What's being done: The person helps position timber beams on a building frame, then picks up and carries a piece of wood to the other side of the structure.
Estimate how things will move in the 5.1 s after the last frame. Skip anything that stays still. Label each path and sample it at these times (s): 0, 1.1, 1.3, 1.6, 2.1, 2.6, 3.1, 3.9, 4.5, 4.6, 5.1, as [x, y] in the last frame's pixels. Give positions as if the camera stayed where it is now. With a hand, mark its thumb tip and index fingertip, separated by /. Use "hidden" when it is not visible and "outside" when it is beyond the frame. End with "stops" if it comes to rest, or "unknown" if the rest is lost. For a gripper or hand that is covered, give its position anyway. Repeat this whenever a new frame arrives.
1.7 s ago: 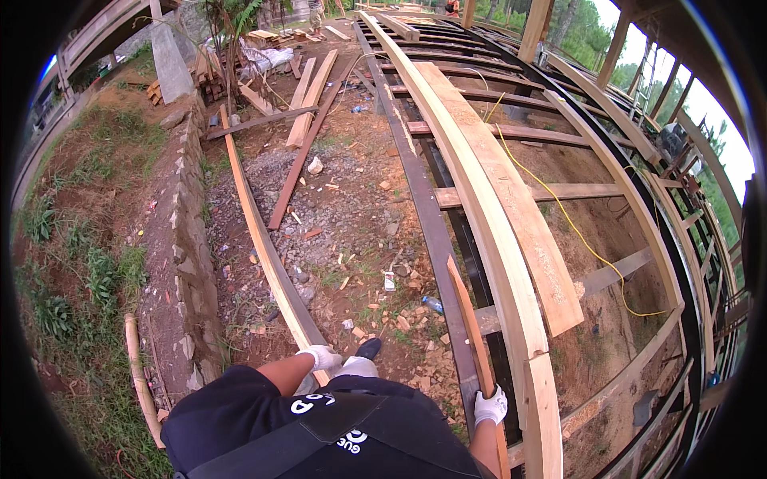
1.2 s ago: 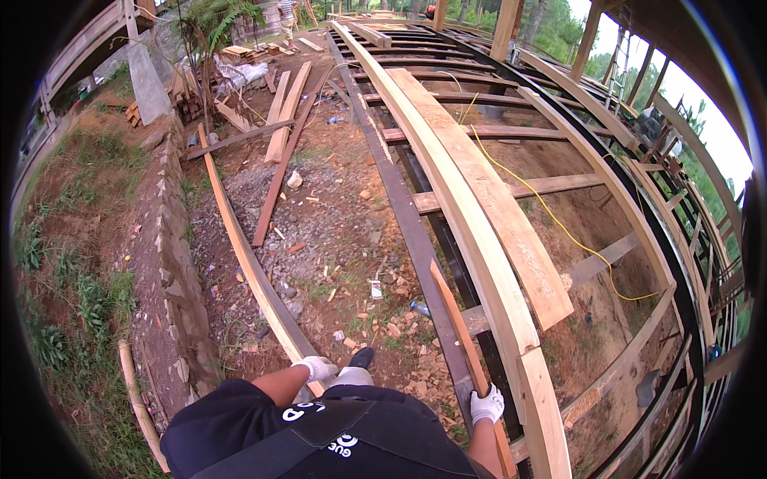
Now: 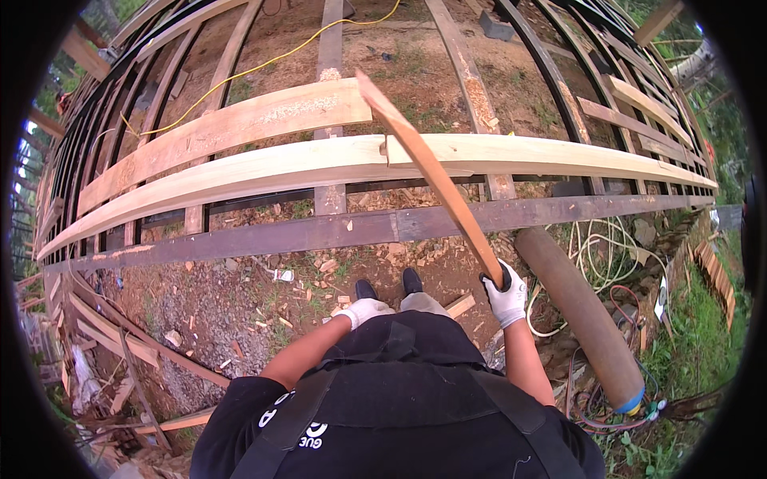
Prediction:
pointed reddish wooden stick: [455, 204] [488, 90] [430, 43] [399, 28] [420, 51] [615, 147] [471, 24] outside outside outside outside
left hand: [393, 310]/[391, 313] [299, 139]/[290, 156] [296, 140]/[291, 149] [296, 142]/[291, 142] [302, 141]/[292, 146] [285, 145]/[283, 160] [133, 186]/[144, 213] outside outside outside outside
right hand: [484, 281]/[496, 264] [523, 131]/[528, 104] [459, 57]/[452, 37] [431, 30]/[416, 16] [480, 59]/[461, 39] [658, 178]/[660, 172] [515, 47]/[553, 64] outside outside outside outside

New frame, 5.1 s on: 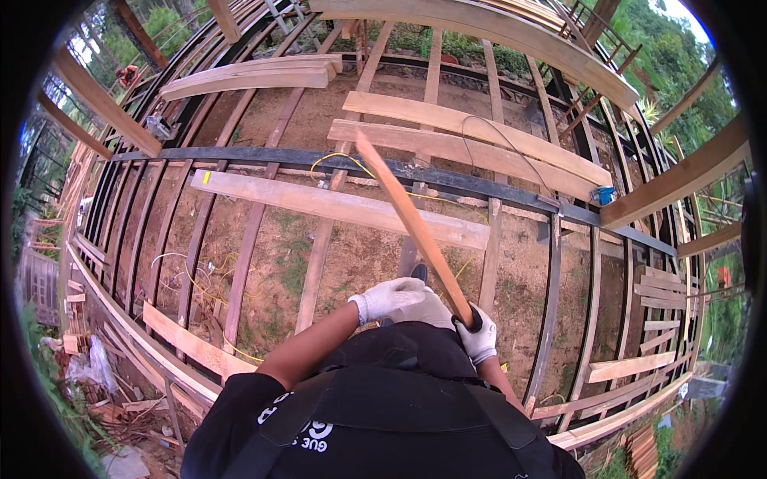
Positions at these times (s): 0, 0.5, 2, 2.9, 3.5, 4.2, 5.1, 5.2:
pointed reddish wooden stick: [431, 254] [321, 103] [412, 76] [436, 90] [411, 113] [409, 114] [279, 113] [267, 107]
left hand: [417, 296]/[418, 286] [408, 129]/[410, 121] [422, 90]/[405, 98] [473, 93]/[469, 113] [436, 106]/[441, 112] [429, 105]/[432, 121] [304, 106]/[304, 123] [294, 100]/[295, 115]
right hand: [454, 320]/[467, 304] [474, 204]/[485, 182] [522, 119]/[523, 127] [476, 13]/[475, 2] [447, 17]/[447, 3] [450, 20]/[448, 5] [362, 8]/outside [364, 8]/outside

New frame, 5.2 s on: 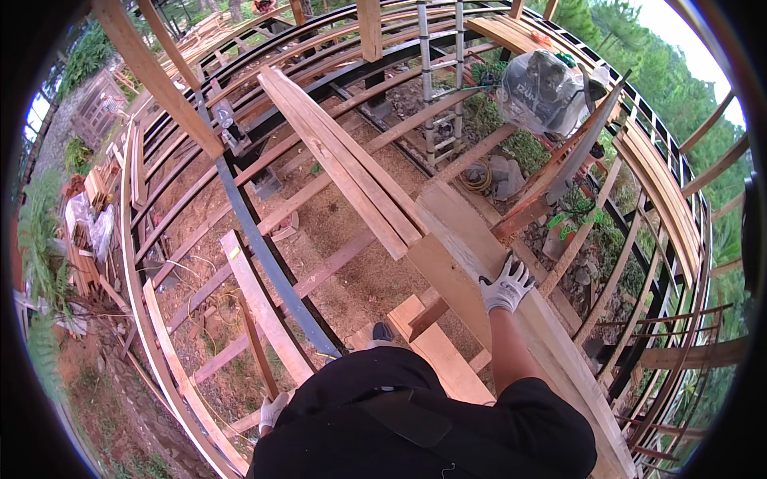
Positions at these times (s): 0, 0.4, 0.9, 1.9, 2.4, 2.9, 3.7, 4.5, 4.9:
pointed reddish wooden stick: [262, 365] [272, 322] [276, 226] [289, 205] [290, 178] [332, 134] [451, 88] [418, 111] [399, 123]
left hand: [285, 393]/[284, 396] [276, 340]/[271, 344] [270, 250]/[265, 251] [267, 217]/[264, 221] [278, 188]/[277, 192] [311, 154]/[306, 153] [438, 94]/[431, 98] [429, 118]/[424, 132] [418, 129]/[414, 141]
right hand: [483, 281]/[514, 255] [481, 281]/[512, 256] [477, 276]/[519, 258] [465, 265]/[511, 251] [456, 269]/[504, 255] [455, 268]/[501, 258] [560, 129]/[577, 127] [518, 47]/[527, 44] [516, 44]/[524, 42]

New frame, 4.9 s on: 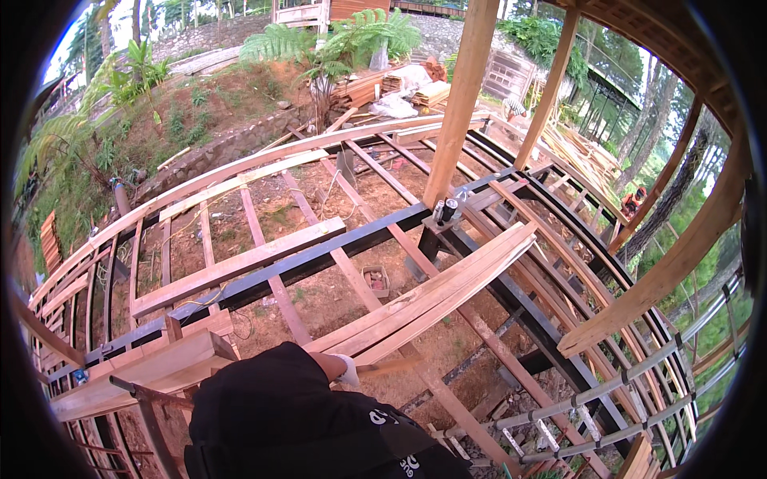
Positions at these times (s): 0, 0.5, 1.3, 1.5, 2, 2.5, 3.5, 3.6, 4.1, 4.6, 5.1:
pointed reddish wooden stick: [374, 369] [413, 410] outside outside hidden hidden hidden hidden hidden hidden hidden
left hand: [358, 388]/[347, 382] [387, 405]/[387, 390] outside outside unknown

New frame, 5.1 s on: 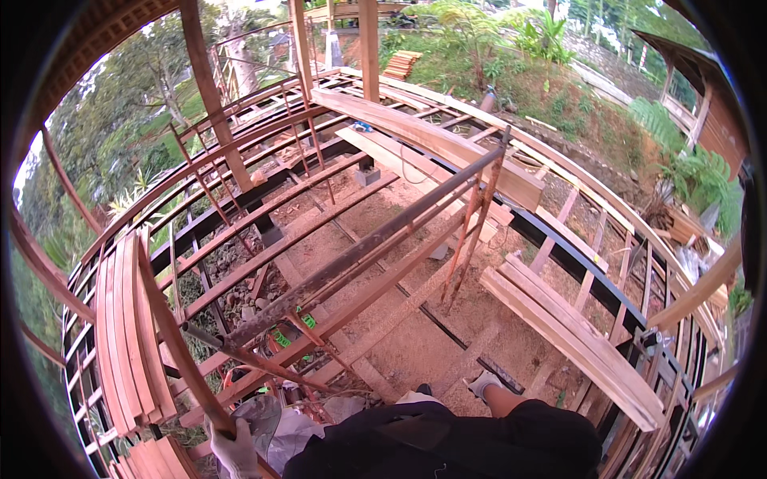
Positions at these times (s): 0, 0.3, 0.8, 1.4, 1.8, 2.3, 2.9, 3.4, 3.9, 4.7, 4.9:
pointed reddish wooden stick: [198, 386] [310, 276] [379, 204] [411, 178] [468, 168] [525, 167] [545, 173] [531, 173] [527, 171] [518, 172] [521, 168]
hand saw with black handle: [427, 404] [464, 411] [478, 454] [523, 414] [550, 382] [548, 376] [545, 369] [571, 334] [587, 316] [598, 220] [594, 211]
left hand: [241, 424]/[229, 416] [325, 313]/[311, 312] [386, 236]/[370, 229] [426, 207]/[403, 202] [481, 194]/[470, 190] [532, 187]/[526, 185] [544, 183]/[540, 177] [532, 184]/[528, 182] [529, 183]/[525, 182] [528, 180]/[520, 180] [532, 175]/[524, 175]
right hand: [470, 388]/[481, 385] [478, 403]/[484, 404] [474, 459]/[474, 466] [466, 451]/[466, 461] [539, 397]/[541, 404] [529, 407]/[524, 416] [544, 368]/[541, 378] [570, 339]/[570, 343] [584, 322]/[585, 329] [604, 227]/[606, 228] [601, 215]/[601, 216]

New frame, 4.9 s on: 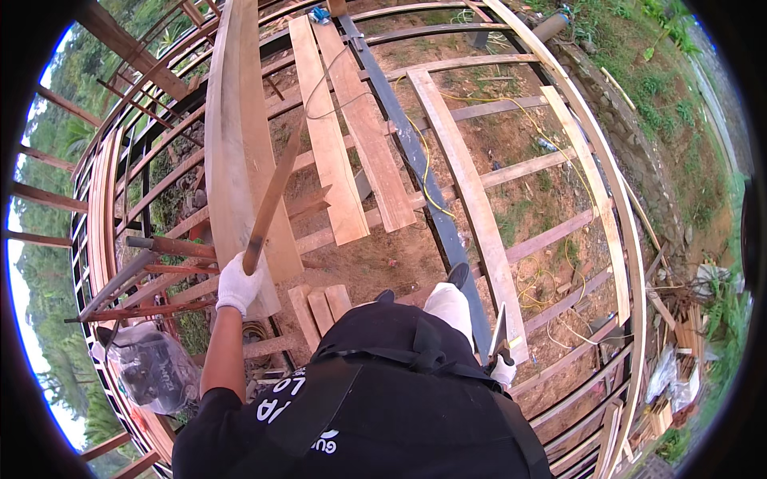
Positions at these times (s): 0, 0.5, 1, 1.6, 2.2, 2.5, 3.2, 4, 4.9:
pointed reddish wooden stick: [259, 237] [364, 215] [372, 187] [340, 67] [312, 5] outside outside outside [280, 2]
hand saw with black handle: [499, 335] [537, 265] [527, 170] [439, 47] [385, 3] outside outside outside [293, 8]
left hand: [262, 267]/[253, 256] [385, 241]/[372, 241] [398, 213]/[388, 220] [351, 68]/[347, 80] [327, 11]/[322, 15] outside outside outside [288, 6]/[289, 7]
right hand: [499, 353]/[498, 354] [546, 276]/[546, 277] [533, 173]/[533, 175] [465, 75]/[460, 68] [399, 9]/[403, 10] outside outside [353, 33]/[358, 38] [342, 33]/[346, 33]

